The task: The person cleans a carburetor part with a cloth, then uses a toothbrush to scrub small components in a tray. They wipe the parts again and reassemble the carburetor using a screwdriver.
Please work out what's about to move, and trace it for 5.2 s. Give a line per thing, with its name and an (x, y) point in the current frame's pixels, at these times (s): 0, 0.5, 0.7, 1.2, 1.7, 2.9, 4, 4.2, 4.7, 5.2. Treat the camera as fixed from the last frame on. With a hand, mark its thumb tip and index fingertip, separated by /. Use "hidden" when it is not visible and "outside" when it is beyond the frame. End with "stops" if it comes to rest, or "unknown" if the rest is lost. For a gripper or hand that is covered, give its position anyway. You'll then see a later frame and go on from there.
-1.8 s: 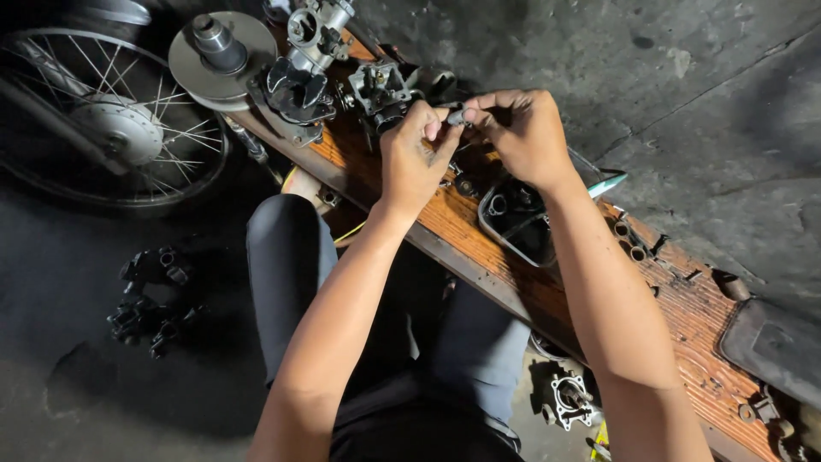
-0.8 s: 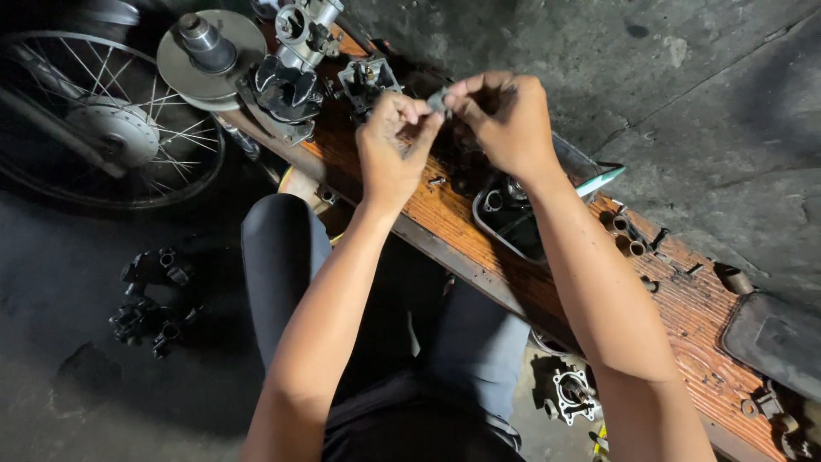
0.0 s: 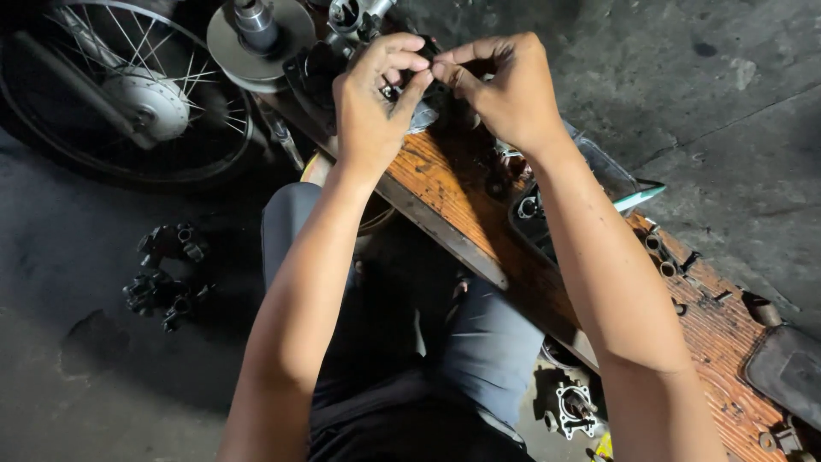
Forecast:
silver carburetor body: (413, 105) (413, 105) (413, 105) (421, 94) (460, 127) (472, 129) (466, 125) (455, 117) (424, 115) (423, 112)
small brass jet: (431, 67) (494, 88) (519, 96) (520, 123) (502, 129) (511, 128) hidden hidden hidden hidden
left hand: (428, 68)/(423, 46) (444, 133)/(384, 46) (428, 138)/(388, 46) (426, 132)/(397, 75) (454, 164)/(440, 110) (449, 159)/(485, 105) (474, 153)/(439, 102) (460, 150)/(424, 98) (443, 138)/(396, 95) (439, 139)/(397, 99)
right hand: (433, 65)/(436, 66) (489, 101)/(490, 92) (523, 104)/(525, 104) (524, 127)/(525, 123) (507, 137)/(508, 127) (522, 131)/(522, 123) (612, 99)/(587, 113) (554, 122)/(548, 114) (540, 92)/(539, 94) (486, 69)/(478, 54)

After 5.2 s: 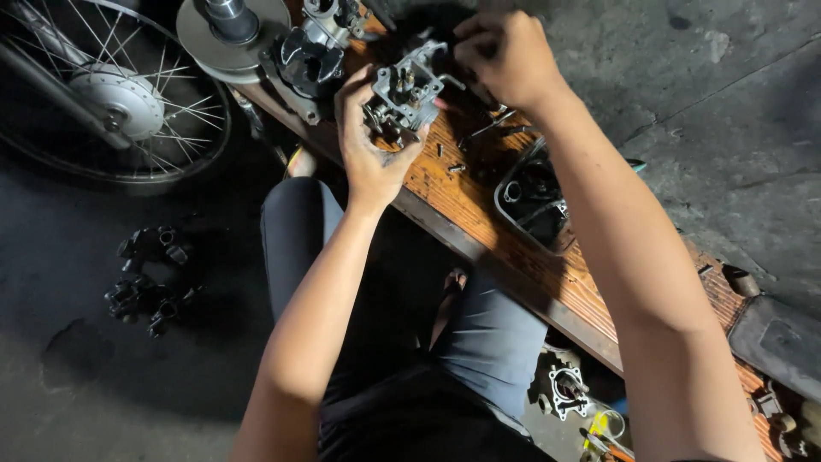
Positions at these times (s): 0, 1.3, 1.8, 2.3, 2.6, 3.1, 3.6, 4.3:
silver carburetor body: (405, 95) (447, 120) (446, 120) (449, 127) stops
grey-handled screwdriver: hidden (565, 123) (555, 125) (554, 131) (552, 136) (556, 140) stops
left hand: (424, 125)/(379, 84) (445, 158)/(438, 111) (440, 156)/(440, 113) (441, 152)/(442, 114) (437, 154)/(442, 116) (432, 156)/(446, 118) (432, 159)/(446, 120) (437, 163)/(448, 119)
right hand: (468, 53)/(459, 38) (611, 123)/(604, 119) (599, 128)/(593, 122) (593, 134)/(592, 130) (592, 141)/(593, 132) (589, 136)/(597, 147) (594, 133)/(605, 161) (587, 140)/(594, 159)

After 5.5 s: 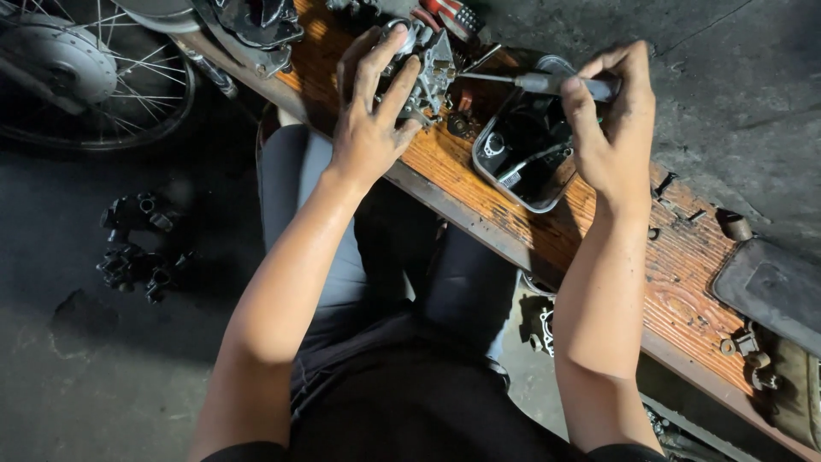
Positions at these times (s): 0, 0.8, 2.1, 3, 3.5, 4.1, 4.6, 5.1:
silver carburetor body: (428, 72) (427, 73) (401, 60) (399, 58) (393, 58) (386, 61) (373, 55) (373, 55)
grey-handled screwdriver: (536, 82) (535, 84) (528, 48) (494, 21) (482, 6) stops
left hand: (406, 105)/(419, 61) (414, 107)/(419, 57) (413, 95)/(365, 34) (410, 92)/(362, 33) (413, 92)/(360, 39) (454, 120)/(417, 72) (646, 163)/(658, 152) (635, 148)/(635, 142)
right hand: (575, 76)/(589, 82) (558, 77)/(565, 83) (533, 77)/(550, 93) (512, 27)/(497, 20) (635, 95)/(629, 88) (681, 131)/(675, 124) (686, 179)/(682, 170) (662, 183)/(657, 157)

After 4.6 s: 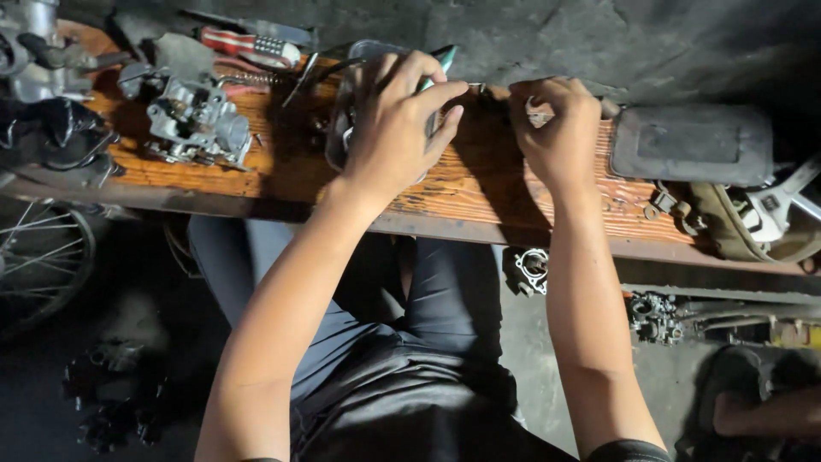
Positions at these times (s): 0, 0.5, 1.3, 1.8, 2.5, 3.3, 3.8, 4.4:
left hand: (459, 104)/(464, 90) (478, 89)/(478, 84) (470, 96)/(467, 95) (479, 87)/(471, 94) (478, 85)/(474, 97) (419, 87)/(418, 93) (321, 128)/(314, 128) (251, 108)/(256, 96)
right hand: (517, 98)/(510, 91) (509, 109)/(494, 89) (501, 111)/(493, 96) (501, 112)/(496, 102) (495, 110)/(498, 110) (434, 92)/(436, 93) (322, 105)/(330, 116) (386, 42)/(398, 50)

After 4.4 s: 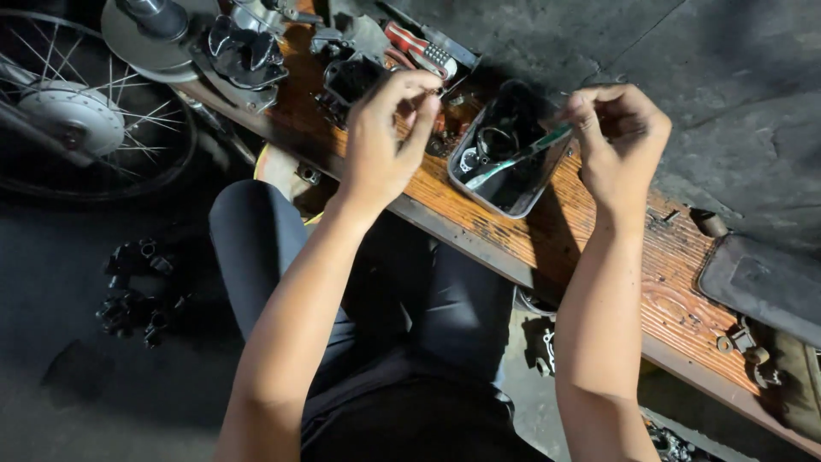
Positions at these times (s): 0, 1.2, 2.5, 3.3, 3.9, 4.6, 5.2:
orange carburetor float: (443, 123) (460, 104) (491, 118) (494, 135) stops
green and white toothbrush: (529, 150) (529, 150) (541, 150) (589, 130) (597, 119) (568, 157) (579, 138)
left hand: (434, 96)/(442, 89) (468, 126)/(463, 112) (499, 143)/(498, 89) (505, 165)/(501, 110) (500, 172)/(497, 117) (503, 168)/(487, 145) (500, 171)/(488, 143)
right hand: (567, 88)/(571, 98) (575, 123)/(557, 119) (543, 155)/(549, 132) (610, 132)/(615, 130) (609, 120)/(612, 118) (566, 169)/(572, 153) (585, 136)/(595, 137)

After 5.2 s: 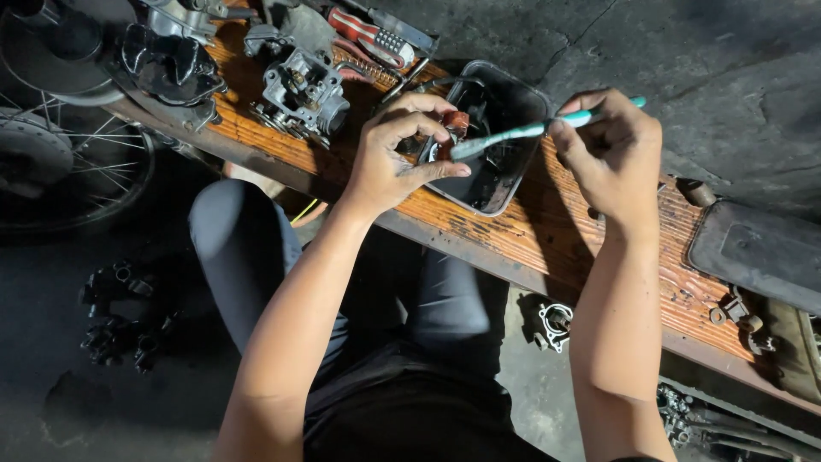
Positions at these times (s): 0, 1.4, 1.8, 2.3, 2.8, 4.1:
green and white toothbrush: (546, 127) (561, 110) (537, 143) (566, 101) (559, 108) (553, 118)
left hand: (464, 173)/(448, 142) (465, 175)/(450, 101) (471, 170)/(463, 117) (468, 173)/(448, 86) (466, 172)/(447, 91) (468, 161)/(458, 135)
right hand: (553, 122)/(565, 122) (565, 106)/(576, 108) (526, 157)/(538, 138) (578, 96)/(586, 85) (558, 106)/(572, 97) (558, 116)/(571, 105)

